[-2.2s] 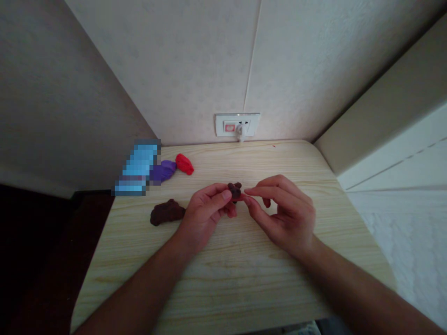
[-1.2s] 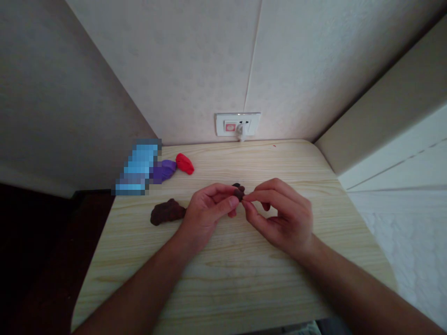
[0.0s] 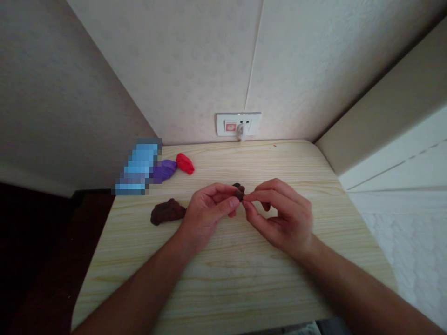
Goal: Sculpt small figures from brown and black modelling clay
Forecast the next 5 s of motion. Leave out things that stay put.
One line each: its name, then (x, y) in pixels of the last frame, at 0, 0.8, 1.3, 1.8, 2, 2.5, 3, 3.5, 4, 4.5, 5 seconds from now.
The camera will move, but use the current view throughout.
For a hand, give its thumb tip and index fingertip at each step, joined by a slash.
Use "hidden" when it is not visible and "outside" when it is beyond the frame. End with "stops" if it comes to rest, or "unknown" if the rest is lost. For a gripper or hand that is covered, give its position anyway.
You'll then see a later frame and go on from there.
small brown clay animal head: (238, 192) (237, 191) (238, 192) (239, 192) (239, 192) (239, 192) (238, 192) (238, 192) (239, 192) (229, 184) (220, 180)
left hand: (242, 199)/(239, 192) (238, 194)/(238, 191) (238, 194)/(240, 194) (239, 195)/(241, 195) (239, 195)/(240, 195) (238, 196)/(241, 195) (239, 196)/(241, 197) (239, 197)/(240, 196) (239, 196)/(240, 196) (227, 185)/(232, 188) (219, 181)/(222, 179)
right hand: (248, 202)/(243, 202) (249, 200)/(246, 198) (248, 201)/(244, 200) (247, 201)/(248, 205) (246, 201)/(248, 205) (247, 200)/(246, 201) (247, 200)/(246, 203) (247, 200)/(245, 202) (247, 200)/(245, 203) (250, 196)/(248, 191) (249, 181)/(247, 180)

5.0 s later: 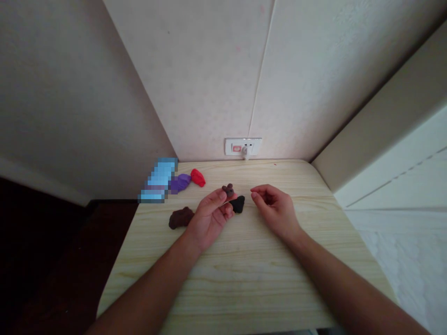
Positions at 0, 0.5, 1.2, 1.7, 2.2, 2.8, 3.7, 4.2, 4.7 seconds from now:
small brown clay animal head: (228, 191) (223, 188) (233, 193) (240, 200) (243, 203) (237, 215) (233, 217) stops
large brown clay lump: (182, 218) (182, 218) (182, 218) (182, 218) (182, 218) (182, 218) (206, 216) (232, 206) (219, 181)
black clay lump: (237, 204) (237, 204) (246, 200) stops
left hand: (228, 192)/(230, 190) (222, 188)/(224, 189) (231, 194)/(235, 192) (239, 199)/(238, 200) (242, 203)/(240, 205) (211, 196)/(214, 202) (209, 219)/(213, 205) (235, 217)/(242, 214) (231, 185)/(232, 188)
right hand: (252, 194)/(251, 193) (237, 215)/(235, 192) (243, 206)/(243, 190) (241, 210)/(244, 184) (241, 214)/(241, 193) (236, 224)/(235, 211) (238, 216)/(236, 199) (241, 215)/(232, 200) (231, 191)/(225, 184)

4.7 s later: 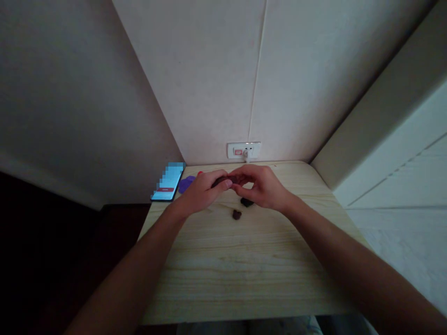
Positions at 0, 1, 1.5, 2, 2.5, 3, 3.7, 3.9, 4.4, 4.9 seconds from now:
smaller brown clay piece: hidden hidden hidden hidden hidden hidden (254, 153) (253, 151) (254, 161) (257, 163)
left hand: (233, 183)/(234, 187) (231, 180)/(226, 191) (230, 183)/(226, 193) (226, 182)/(229, 182) (231, 187)/(231, 190) (227, 186)/(229, 180) (218, 174)/(227, 178) stops
right hand: (233, 189)/(227, 183) (231, 188)/(230, 185) (228, 191)/(226, 187) (229, 188)/(220, 183) (230, 190)/(227, 188) (233, 184)/(232, 182) (247, 154)/(247, 155) (250, 142)/(248, 147) (248, 143)/(253, 160) (248, 140)/(256, 164)

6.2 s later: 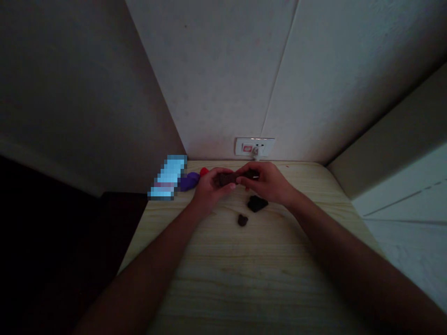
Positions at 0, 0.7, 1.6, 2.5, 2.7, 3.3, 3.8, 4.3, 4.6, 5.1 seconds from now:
smaller brown clay piece: (251, 174) (254, 174) (252, 175) (277, 164) (276, 167) (249, 177) (255, 171) (270, 167) (263, 167) (250, 166)
left hand: (237, 186)/(232, 173) (237, 183)/(232, 171) (229, 176)/(227, 171) (228, 176)/(227, 173) (228, 176)/(228, 173) (226, 175)/(227, 174) (230, 179)/(231, 176) (227, 179)/(229, 175) (226, 179)/(228, 175) (236, 190)/(237, 178)
right hand: (236, 180)/(235, 178) (239, 177)/(238, 178) (239, 179)/(235, 178) (277, 132)/(276, 171) (276, 132)/(270, 168) (234, 183)/(232, 180) (245, 174)/(246, 176) (260, 156)/(261, 161) (267, 148)/(282, 166) (253, 169)/(252, 162)

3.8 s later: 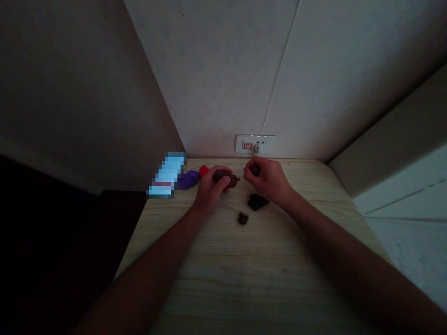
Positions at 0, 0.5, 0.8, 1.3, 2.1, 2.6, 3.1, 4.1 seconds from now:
smaller brown clay piece: (256, 169) (271, 165) (264, 165) (251, 164) (253, 203) (254, 214) (255, 221) (250, 241)
left hand: (230, 178)/(231, 174) (227, 177)/(229, 173) (227, 177)/(229, 173) (236, 188)/(238, 176) (256, 204)/(255, 191) (257, 220)/(252, 204) (249, 214)/(246, 215) (253, 244)/(248, 228)
right hand: (246, 172)/(246, 174) (261, 154)/(262, 159) (269, 146)/(284, 163) (254, 167)/(253, 160) (251, 214)/(256, 187) (257, 221)/(253, 211) (251, 235)/(246, 211) (247, 254)/(242, 237)

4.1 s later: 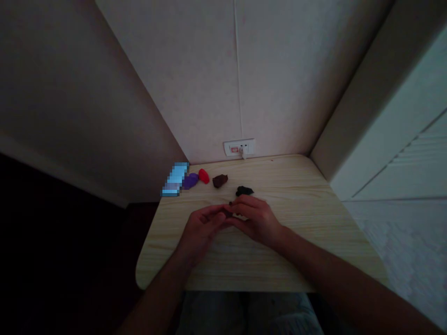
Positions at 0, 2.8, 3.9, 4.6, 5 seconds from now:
smaller brown clay piece: (228, 214) hidden (246, 247) (241, 255) (249, 263)
left hand: (227, 214)/(228, 207) (223, 199)/(241, 187) (244, 249)/(252, 239) (248, 260)/(245, 252) (246, 256)/(256, 255)
right hand: (225, 222)/(223, 213) (191, 275)/(180, 208) (248, 255)/(242, 238) (247, 268)/(236, 245) (240, 276)/(235, 247)

